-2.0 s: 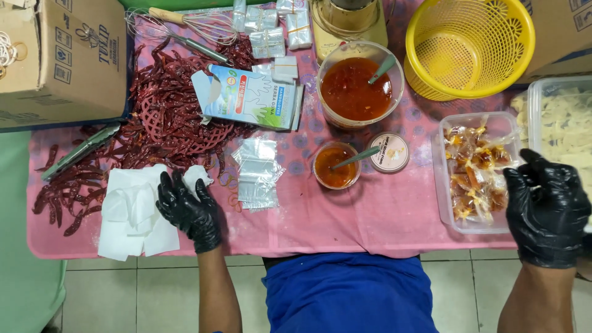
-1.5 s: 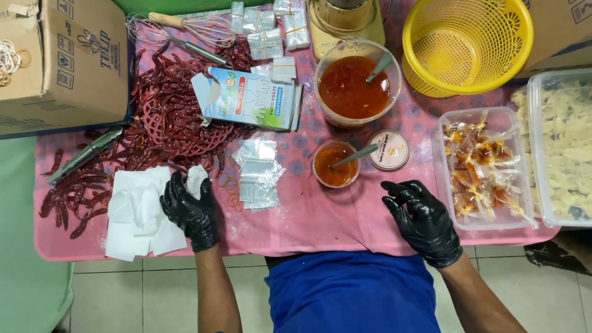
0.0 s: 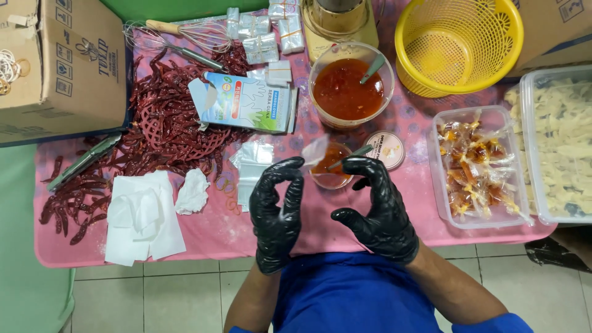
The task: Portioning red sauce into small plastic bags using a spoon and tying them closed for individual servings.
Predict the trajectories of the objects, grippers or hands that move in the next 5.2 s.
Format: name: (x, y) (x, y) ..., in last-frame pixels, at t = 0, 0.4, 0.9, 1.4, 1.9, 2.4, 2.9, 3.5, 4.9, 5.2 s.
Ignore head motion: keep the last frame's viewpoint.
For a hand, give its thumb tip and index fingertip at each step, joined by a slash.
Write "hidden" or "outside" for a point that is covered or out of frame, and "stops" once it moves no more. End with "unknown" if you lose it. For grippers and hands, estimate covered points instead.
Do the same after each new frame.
small clear plastic bag: (314, 154) (339, 176) (337, 185) (340, 195) (344, 197) (328, 196) (304, 175) (322, 158) (320, 191) (317, 179)
left hand: (304, 173)/(301, 173) (342, 196)/(334, 185) (335, 180)/(334, 175) (353, 213)/(346, 205) (344, 207)/(341, 215) (322, 196)/(325, 199) (326, 200)/(296, 185) (318, 189)/(307, 175) (317, 188)/(306, 175) (312, 188)/(310, 183)
right hand: (332, 210)/(348, 160) (344, 174)/(343, 169) (343, 193)/(341, 184) (357, 181)/(357, 190) (356, 180)/(359, 177) (330, 206)/(332, 188) (327, 192)/(330, 190) (323, 189)/(323, 188) (333, 182)/(323, 168) (328, 189)/(332, 166)

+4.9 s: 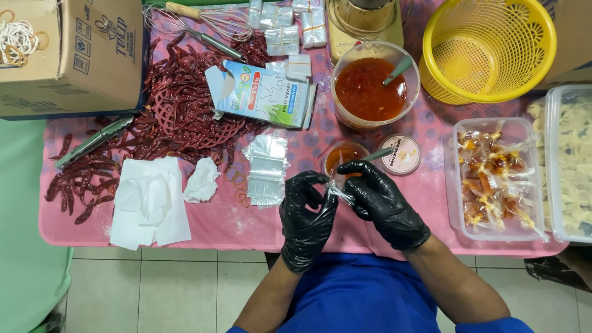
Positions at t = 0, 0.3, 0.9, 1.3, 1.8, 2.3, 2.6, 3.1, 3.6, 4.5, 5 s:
small clear plastic bag: (336, 191) (333, 179) (321, 181) (324, 187) (321, 179) (317, 162) (324, 154) (327, 179) (335, 200) (312, 201) (301, 202)
long metal spoon: (372, 156) (372, 156) (372, 156) (372, 156) (372, 156) (372, 156) (372, 156) (372, 156) (372, 156) (372, 156) (353, 174)
left hand: (332, 187)/(323, 174) (328, 187)/(327, 183) (316, 179)/(310, 185) (309, 180)/(307, 188) (317, 175)/(317, 164) (302, 139)/(303, 142) (331, 171)/(311, 125) (345, 172)/(336, 152) (346, 188)/(352, 186) (334, 195)/(323, 193) (325, 183)/(305, 180)
right hand: (350, 183)/(339, 168) (343, 190)/(350, 166) (342, 191)/(343, 177) (334, 200)/(330, 185) (330, 188)/(323, 188) (328, 176)/(324, 170) (342, 159)/(328, 161) (344, 196)/(338, 178) (364, 214)/(337, 208) (392, 180)/(403, 159) (359, 175)/(352, 170)

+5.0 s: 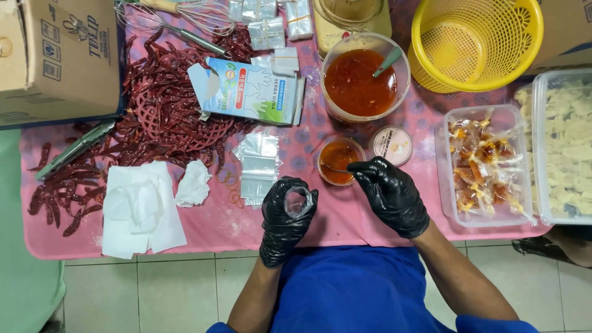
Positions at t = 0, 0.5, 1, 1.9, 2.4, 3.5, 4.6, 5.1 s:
small clear plastic bag: (297, 202) (300, 193) (295, 189) (316, 177) (307, 172) (303, 172) (312, 174) (304, 172)
long metal spoon: (348, 170) (351, 160) (367, 169) (368, 167) (383, 167) (370, 168) (347, 188) (358, 159)
left hand: (321, 181)/(300, 179) (319, 175)/(304, 172) (312, 174)/(301, 171) (325, 161)/(318, 160) (317, 156)/(310, 161) (319, 159)/(306, 162) (324, 156)/(309, 152) (318, 157)/(307, 164)
right hand: (354, 171)/(348, 167) (371, 165)/(361, 159) (402, 161)/(396, 163) (407, 152)/(401, 157) (422, 173)/(415, 173) (406, 161)/(398, 164) (369, 195)/(362, 193) (379, 163)/(371, 158)

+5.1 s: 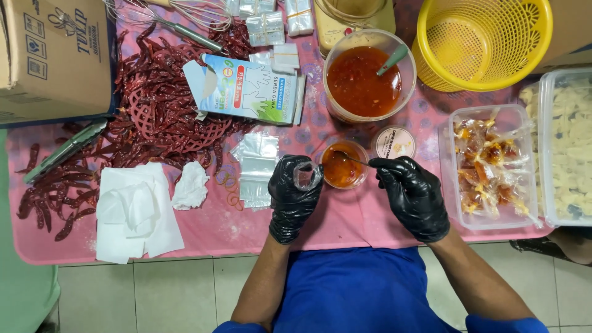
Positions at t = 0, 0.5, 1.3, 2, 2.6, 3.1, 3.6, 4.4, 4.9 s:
long metal spoon: (362, 162) (364, 172) (367, 164) (366, 167) (362, 165) (367, 178) (374, 174) (367, 173) (371, 168)
left hand: (320, 160)/(309, 167) (316, 160)/(306, 166) (318, 159)/(300, 158) (318, 159)/(302, 159) (320, 161)/(304, 160) (321, 162)/(306, 162) (322, 162)/(301, 159) stops
right hand: (384, 167)/(376, 162) (386, 167)/(376, 171) (380, 173)/(375, 166) (391, 166)/(384, 164) (382, 168)/(373, 164) (389, 171)/(380, 174) (405, 176)/(395, 174) (392, 170)/(383, 171) (387, 181)/(383, 173)

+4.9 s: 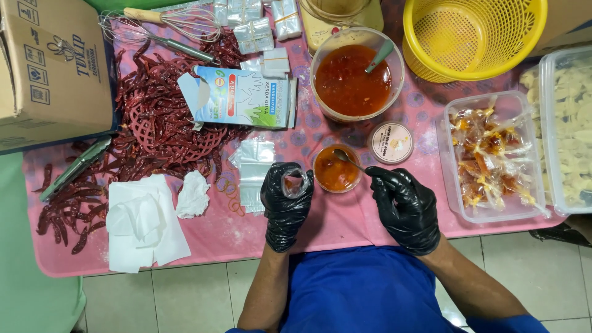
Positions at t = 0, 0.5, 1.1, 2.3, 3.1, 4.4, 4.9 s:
small clear plastic bag: (294, 183) (292, 184) (295, 183) (293, 183) (299, 182) (295, 193) (326, 186)
long metal spoon: (361, 167) (356, 176) (363, 178) (369, 179) (387, 169) (355, 169) hidden
left hand: (311, 164)/(291, 164) (309, 167)/(298, 172) (312, 165)/(300, 170) (313, 167)/(296, 167) (316, 159)/(297, 161) (305, 164)/(303, 158) (339, 176)/(320, 164)
right hand: (378, 180)/(372, 172) (375, 175)/(366, 174) (390, 176)/(382, 176) (400, 174)/(392, 174) (429, 160)/(421, 161) (369, 162)/(364, 164) (314, 203)/(324, 158)

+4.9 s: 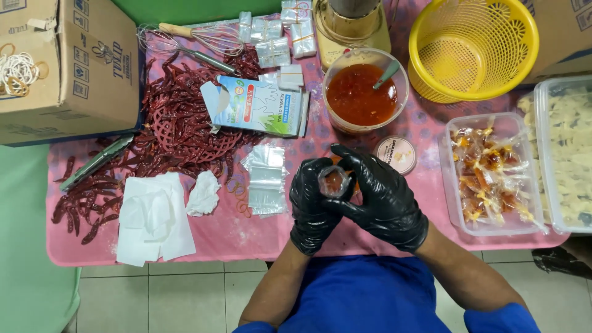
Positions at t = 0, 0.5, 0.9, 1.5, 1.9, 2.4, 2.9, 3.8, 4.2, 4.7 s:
small clear plastic bag: (334, 181) (336, 174) (341, 171) (345, 173) (339, 172) (334, 174) (348, 166) (340, 173) (348, 173) (351, 170)
left hand: (347, 174)/(329, 162) (341, 180)/(334, 173) (339, 177)/(335, 178) (349, 175)/(341, 179) (350, 177)/(339, 183) (353, 177)/(337, 153) (357, 172)/(351, 157) (349, 176)/(334, 154) (356, 176)/(346, 157) (350, 186)/(346, 172)
right hand: (323, 195)/(334, 153) (327, 189)/(328, 154) (354, 160)/(356, 144) (346, 168)/(344, 162) (356, 164)/(358, 133) (341, 159)/(339, 157) (355, 148)/(353, 152) (379, 161)/(356, 147) (372, 160)/(359, 160) (382, 151)/(369, 152)

